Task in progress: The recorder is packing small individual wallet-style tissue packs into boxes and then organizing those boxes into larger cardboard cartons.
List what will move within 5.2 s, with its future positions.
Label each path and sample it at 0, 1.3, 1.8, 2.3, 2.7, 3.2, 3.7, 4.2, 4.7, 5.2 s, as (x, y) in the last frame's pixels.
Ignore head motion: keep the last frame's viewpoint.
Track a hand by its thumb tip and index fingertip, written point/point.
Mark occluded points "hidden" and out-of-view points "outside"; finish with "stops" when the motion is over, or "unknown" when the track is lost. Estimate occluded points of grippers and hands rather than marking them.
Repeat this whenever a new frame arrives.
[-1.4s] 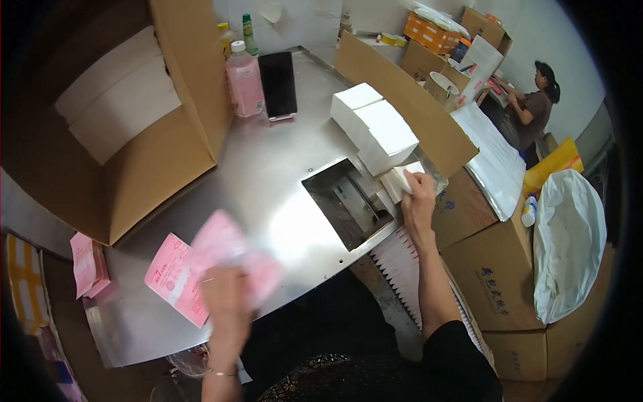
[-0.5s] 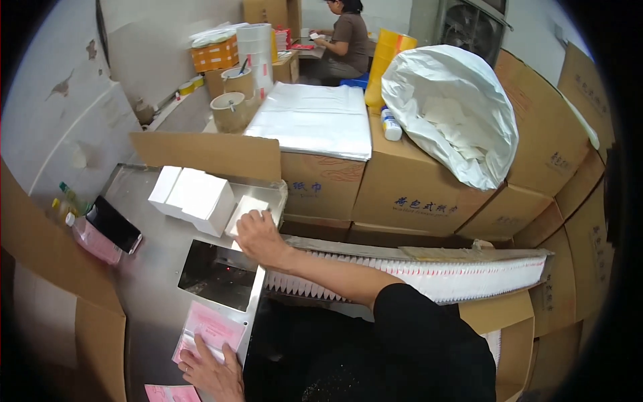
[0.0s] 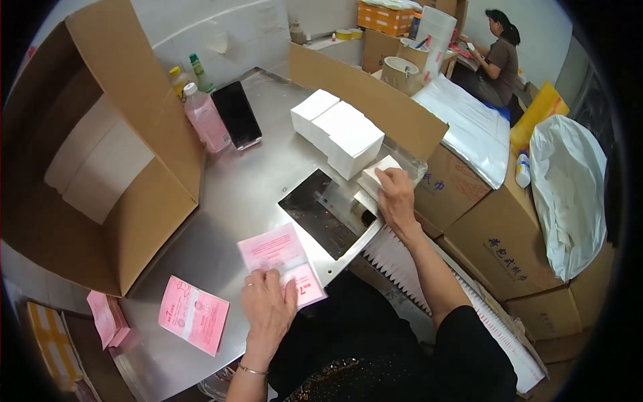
row of wallet tissue packs: (452, 288) (452, 288) (452, 288) (452, 288) (452, 288) (452, 288) (452, 288) (452, 288) (483, 337) (486, 332)
left hand: (297, 288)/(280, 271) (273, 277)/(275, 262) (287, 275)/(287, 261) (420, 345)/(432, 338) (446, 357)/(471, 336) (457, 354)/(464, 315) (450, 336)/(455, 307) (439, 320)/(446, 294) (421, 296)/(424, 269) (439, 295)/(432, 255)
right hand: (383, 188)/(379, 174) (462, 307)/(487, 283) (464, 321)/(488, 309) (478, 338)/(502, 341) (475, 340)/(498, 340) (476, 341)/(494, 340) (477, 339)/(495, 338) (478, 338)/(496, 336) (479, 336)/(498, 337) (477, 323)/(496, 333)

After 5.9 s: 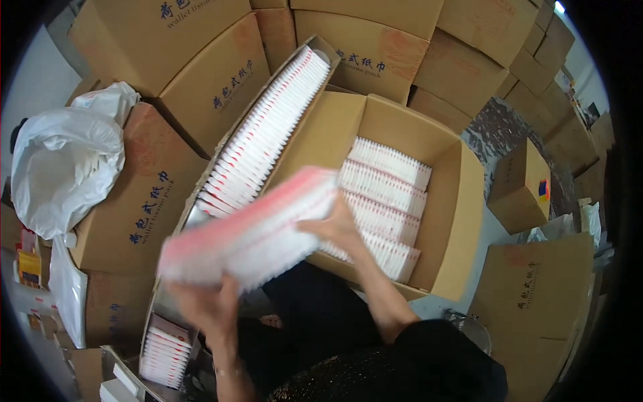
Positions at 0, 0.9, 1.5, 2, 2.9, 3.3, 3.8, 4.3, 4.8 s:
row of wallet tissue packs: (251, 233) (353, 168) stops
row of wallet tissue packs: (249, 156) (249, 156) (256, 159) (253, 162) (257, 163) (252, 167) (218, 224) (221, 224) (393, 167)
left hand: (228, 272)/(186, 264) (319, 221)/(310, 202) (242, 205)/(205, 210) (243, 211)/(206, 211) (249, 204)/(208, 209) (247, 206)/(216, 208) (219, 261)/(181, 266) (217, 269)/(181, 279) (372, 179)/(338, 133)
right hand: (298, 224)/(320, 186) (376, 198)/(388, 185) (270, 187)/(268, 179) (251, 180)/(258, 170) (276, 131)/(275, 123) (283, 121)/(284, 122) (238, 188)/(251, 145) (236, 211)/(245, 156) (419, 182)/(429, 166)

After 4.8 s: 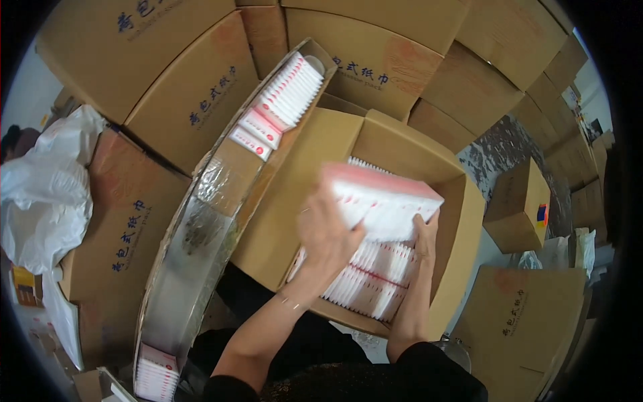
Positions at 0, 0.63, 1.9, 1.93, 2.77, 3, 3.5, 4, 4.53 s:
row of wallet tissue packs: (284, 97) (284, 97) (166, 336) (168, 336) (167, 337) (166, 336) (166, 336) (165, 345) (164, 348)
left hand: (354, 224)/(316, 173) (351, 212)/(346, 187) (193, 341)/(162, 352) (193, 343)/(161, 352) (196, 337)/(165, 339) (196, 337)/(167, 341) (194, 340)/(172, 341) (168, 357)/(158, 363) (172, 366)/(161, 368)
right hand: (409, 217)/(423, 197) (379, 177)/(394, 163) (185, 312)/(177, 269) (185, 313)/(176, 269) (183, 309)/(171, 273) (184, 308)/(171, 272) stops

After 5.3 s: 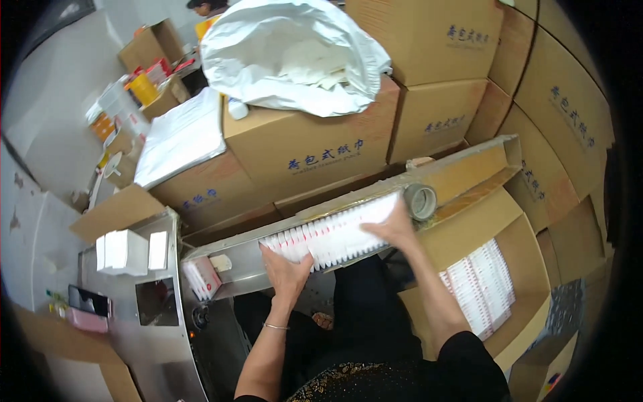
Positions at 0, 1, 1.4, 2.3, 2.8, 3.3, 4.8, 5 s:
row of wallet tissue packs: (332, 236) (506, 280) (496, 271) hidden hidden hidden hidden hidden
roll of tape: (420, 201) (420, 201) (420, 201) (376, 213) (250, 257) (224, 274) stops
left hand: (302, 255)/(260, 242) (491, 263)/(495, 235) (482, 261)/(482, 247) outside unknown
right hand: (362, 224)/(389, 197) (514, 295)/(522, 304) (503, 292)/(515, 305) (391, 200)/(397, 197) (260, 245)/(256, 232) (270, 317)/(263, 317) (253, 303)/(252, 300) (249, 355)/(240, 349)

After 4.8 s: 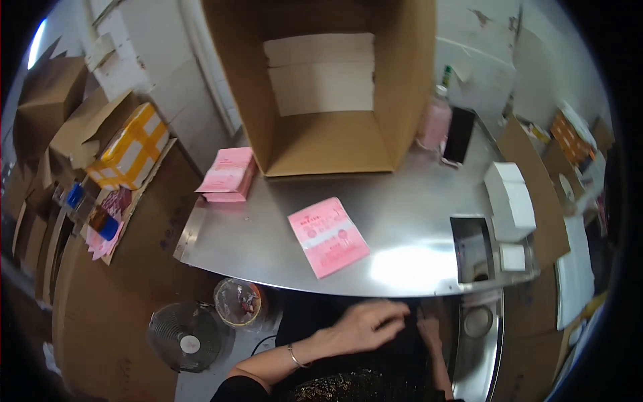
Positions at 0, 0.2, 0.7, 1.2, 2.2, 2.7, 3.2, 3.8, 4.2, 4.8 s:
pink tissue wrapper: (328, 237) (326, 232) (338, 230) (396, 250) (441, 260) (443, 253) (446, 256) (452, 254) (453, 251) (504, 243)
white folded tissue: hidden hidden hidden hidden hidden hidden (522, 217) (517, 219) (420, 278) hidden
left hand: (403, 328)/(413, 304) (370, 264)/(367, 238) (331, 246)/(337, 225) (382, 266)/(385, 263) (425, 291)/(429, 256) (429, 280)/(426, 255) (424, 279)/(426, 261) (427, 279)/(426, 262) (419, 288)/(432, 250) (342, 262)/(346, 253)
right hand: (425, 318)/(426, 315) (394, 321)/(398, 309) (502, 265)/(507, 265) (506, 264)/(510, 259) (422, 273)/(426, 262) (508, 269)/(511, 266) (517, 225)/(519, 220) (516, 228)/(519, 218) (425, 288)/(426, 270) (499, 235)/(507, 228)

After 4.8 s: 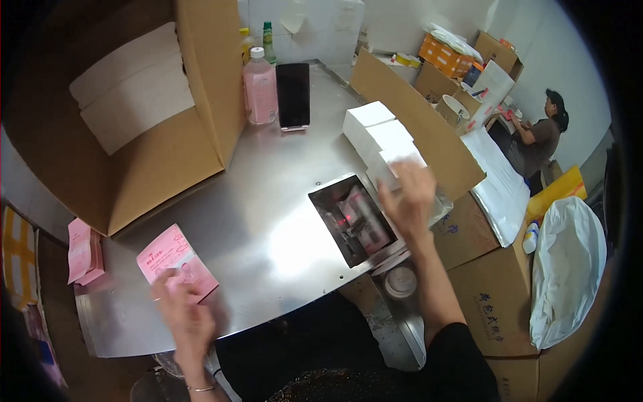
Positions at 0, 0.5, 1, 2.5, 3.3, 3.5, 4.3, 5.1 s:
pink tissue wrapper: (177, 266) (182, 254) (293, 258) (312, 258) (309, 259) (304, 245) (371, 221) hidden
pink tissue wrapper: hidden hidden (176, 274) (176, 274) (176, 274) (176, 274) (199, 253) (301, 252)
stack of white folded tissues: (397, 171) (410, 185) stops
white folded tissue: hidden hidden hidden (414, 176) (323, 246) hidden hidden hidden
white folded tissue: hidden hidden hidden hidden (421, 182) (421, 182) (408, 179) (300, 288)
left hand: (208, 299)/(204, 290) (208, 283)/(205, 278) (300, 276)/(294, 270) (317, 281)/(306, 263) (300, 282)/(296, 257) (302, 279)/(299, 240) (215, 288)/(216, 275) (298, 287)/(286, 255)
right hand: (380, 187)/(387, 176) (401, 185)/(407, 176) (413, 187)/(414, 173) (408, 187)/(410, 181) (347, 266)/(335, 249) (304, 255)/(299, 239) (406, 189)/(409, 187) (315, 291)/(304, 276)

